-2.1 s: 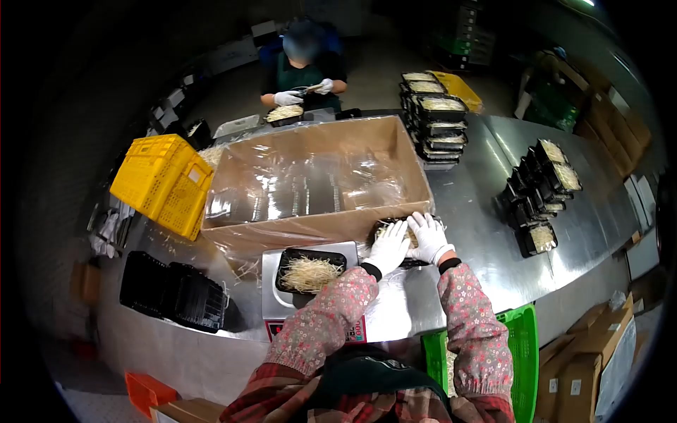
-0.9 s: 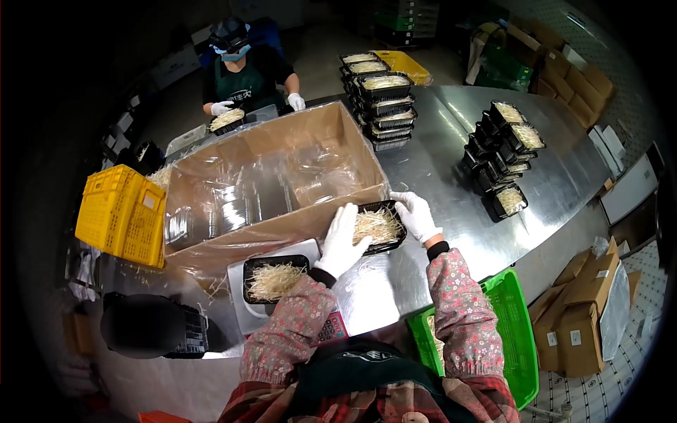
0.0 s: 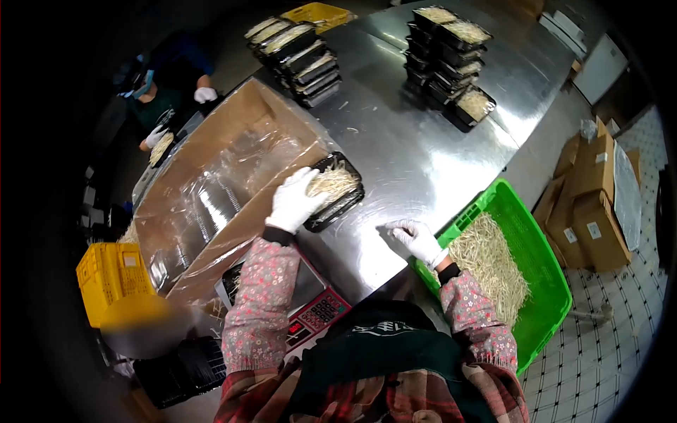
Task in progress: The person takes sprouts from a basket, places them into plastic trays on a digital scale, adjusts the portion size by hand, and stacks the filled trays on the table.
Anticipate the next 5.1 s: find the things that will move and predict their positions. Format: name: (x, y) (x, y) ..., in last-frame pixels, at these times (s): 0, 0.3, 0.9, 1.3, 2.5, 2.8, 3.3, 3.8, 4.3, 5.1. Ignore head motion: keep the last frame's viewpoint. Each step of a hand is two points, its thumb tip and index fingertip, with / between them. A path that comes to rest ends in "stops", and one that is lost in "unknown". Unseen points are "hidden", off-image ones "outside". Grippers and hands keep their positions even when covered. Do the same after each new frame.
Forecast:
left hand: (323, 194)/(313, 172) (419, 217)/(425, 193) (494, 299)/(501, 281) (487, 304)/(498, 287) (508, 286)/(512, 277) (507, 288)/(511, 280) (510, 288)/(512, 279) (505, 279)/(487, 283) (495, 274)/(499, 282) (461, 246)/(449, 248)
right hand: (395, 232)/(386, 227) (395, 289)/(388, 281) (520, 304)/(526, 301) (504, 295)/(515, 290) (517, 285)/(518, 286) (522, 280)/(519, 284) (521, 276)/(514, 280) (510, 281)/(502, 291) (514, 289)/(522, 286) (520, 282)/(521, 275)

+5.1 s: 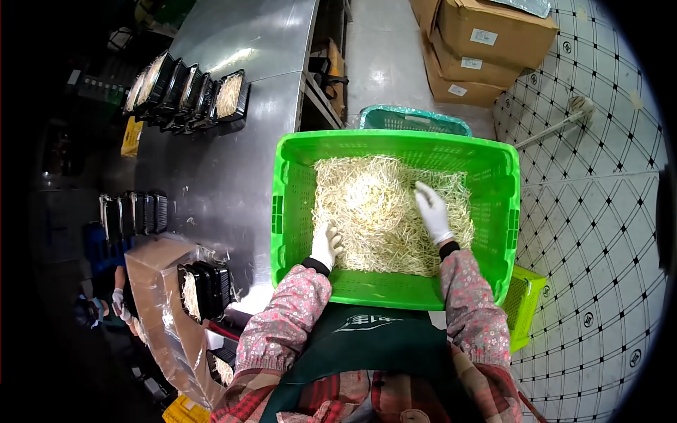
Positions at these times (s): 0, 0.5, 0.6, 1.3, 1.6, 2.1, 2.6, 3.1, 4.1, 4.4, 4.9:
left hand: (324, 220)/(329, 223) (316, 222)/(333, 218) (315, 221)/(333, 218) (356, 215)/(353, 210) (336, 219)/(337, 213) (324, 235)/(323, 223) (323, 232)/(319, 227) (339, 223)/(327, 198) (326, 225)/(317, 212) (334, 213)/(318, 207) (332, 221)/(342, 217)
right hand: (416, 195)/(416, 183) (334, 261)/(334, 238) (340, 263)/(332, 248) (361, 214)/(376, 200) (387, 195)/(390, 185) (402, 194)/(412, 185) (385, 204)/(408, 184) (403, 186)/(412, 189) (396, 188)/(406, 179) (359, 220)/(376, 200) (340, 206)/(350, 187)

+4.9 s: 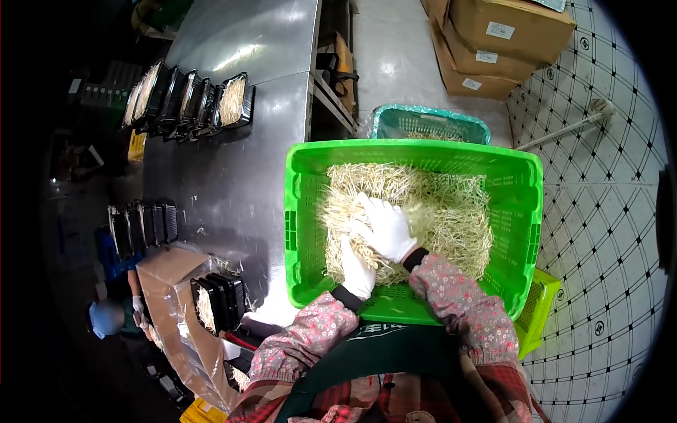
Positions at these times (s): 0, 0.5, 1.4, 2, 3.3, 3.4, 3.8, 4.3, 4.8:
handful of pale sprouts: (360, 224) (373, 237) (379, 241) (398, 199) (368, 228) (367, 229) (355, 245) (366, 241) (382, 215)
left hand: (348, 236)/(359, 229) (364, 256)/(368, 235) (370, 265)/(364, 219) (349, 262)/(361, 241) (351, 245)/(336, 218) (350, 234)/(335, 217) (331, 255)/(325, 237) (325, 298)/(323, 289) (285, 383)/(276, 372)
right hand: (357, 222)/(367, 200) (387, 248)/(385, 226) (399, 258)/(392, 217) (406, 202)/(407, 180) (392, 231)/(388, 194) (388, 223)/(389, 183) (368, 265)/(371, 222) (376, 259)/(366, 226) (386, 230)/(381, 209)

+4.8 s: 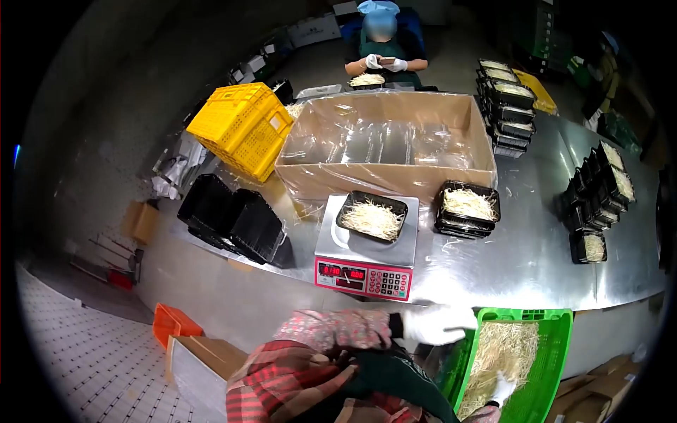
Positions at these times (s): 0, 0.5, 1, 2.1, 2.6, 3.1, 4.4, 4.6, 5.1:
handful of pale sprouts: (508, 367) (433, 222) (366, 211) (372, 211) (372, 211) hidden hidden hidden hidden
left hand: (461, 335)/(474, 327) (339, 200)/(342, 189) (360, 210)/(363, 194) (357, 208)/(360, 192) (341, 179)/(331, 172) (384, 217)/(382, 199) (374, 216)/(372, 197) stops
right hand: (499, 371)/(512, 366) (427, 245)/(444, 210) (360, 222)/(368, 195) (446, 191)/(445, 180) (454, 197)/(454, 164) (400, 217)/(404, 216) (392, 199)/(398, 180) (466, 210)/(472, 195) (477, 197)/(479, 188)

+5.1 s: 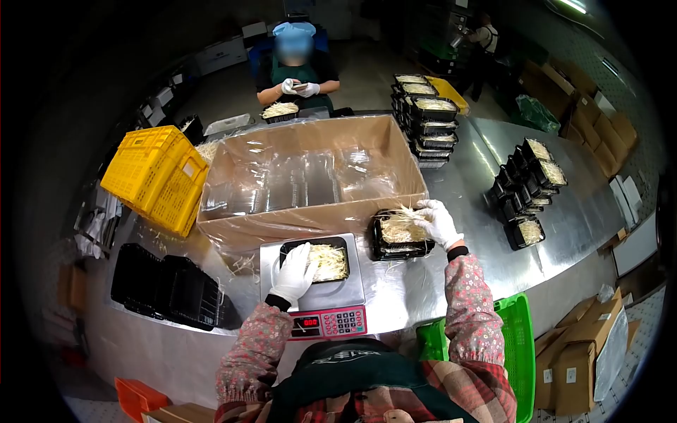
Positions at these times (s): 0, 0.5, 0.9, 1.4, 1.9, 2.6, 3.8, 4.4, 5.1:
left hand: (313, 264)/(308, 245) (267, 255)/(273, 242) (257, 255)/(260, 243) (310, 268)/(308, 248) (274, 261)/(270, 244) (288, 267)/(288, 252) (275, 272)/(272, 258) (261, 294)/(262, 283) (225, 287)/(244, 277)
right hand: (415, 223)/(415, 214) (315, 252)/(312, 239) (351, 242)/(346, 223) (328, 257)/(324, 251) (364, 231)/(359, 227) (329, 262)/(326, 256) (355, 177)/(355, 171) (349, 188)/(353, 173) (358, 141)/(355, 136)

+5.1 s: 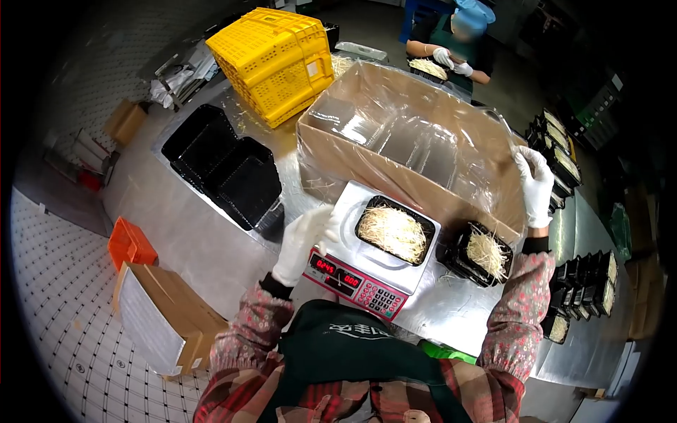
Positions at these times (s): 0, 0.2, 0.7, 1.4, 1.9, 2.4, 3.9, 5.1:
black plastic tray of sprouts: (394, 232) (394, 232) (394, 232) (395, 231) (396, 233) (399, 228) (572, 333) (574, 333)
clear plastic lid: (501, 162) (415, 206) (391, 238) (396, 231) (399, 233) (401, 228) (575, 333) (576, 333)
left hand: (308, 209)/(329, 207) (333, 158)/(375, 174) (365, 233)/(375, 215) (376, 199)/(381, 196) (357, 235)/(359, 232) (362, 233)/(364, 244) (451, 308)/(449, 309) (474, 250)/(463, 230)
right hand: (517, 157)/(517, 149) (464, 218)/(459, 206) (434, 244)/(435, 227) (425, 219)/(423, 225) (417, 261)/(422, 262) (429, 237)/(437, 248) (564, 343)/(563, 341) (484, 400)/(487, 395)

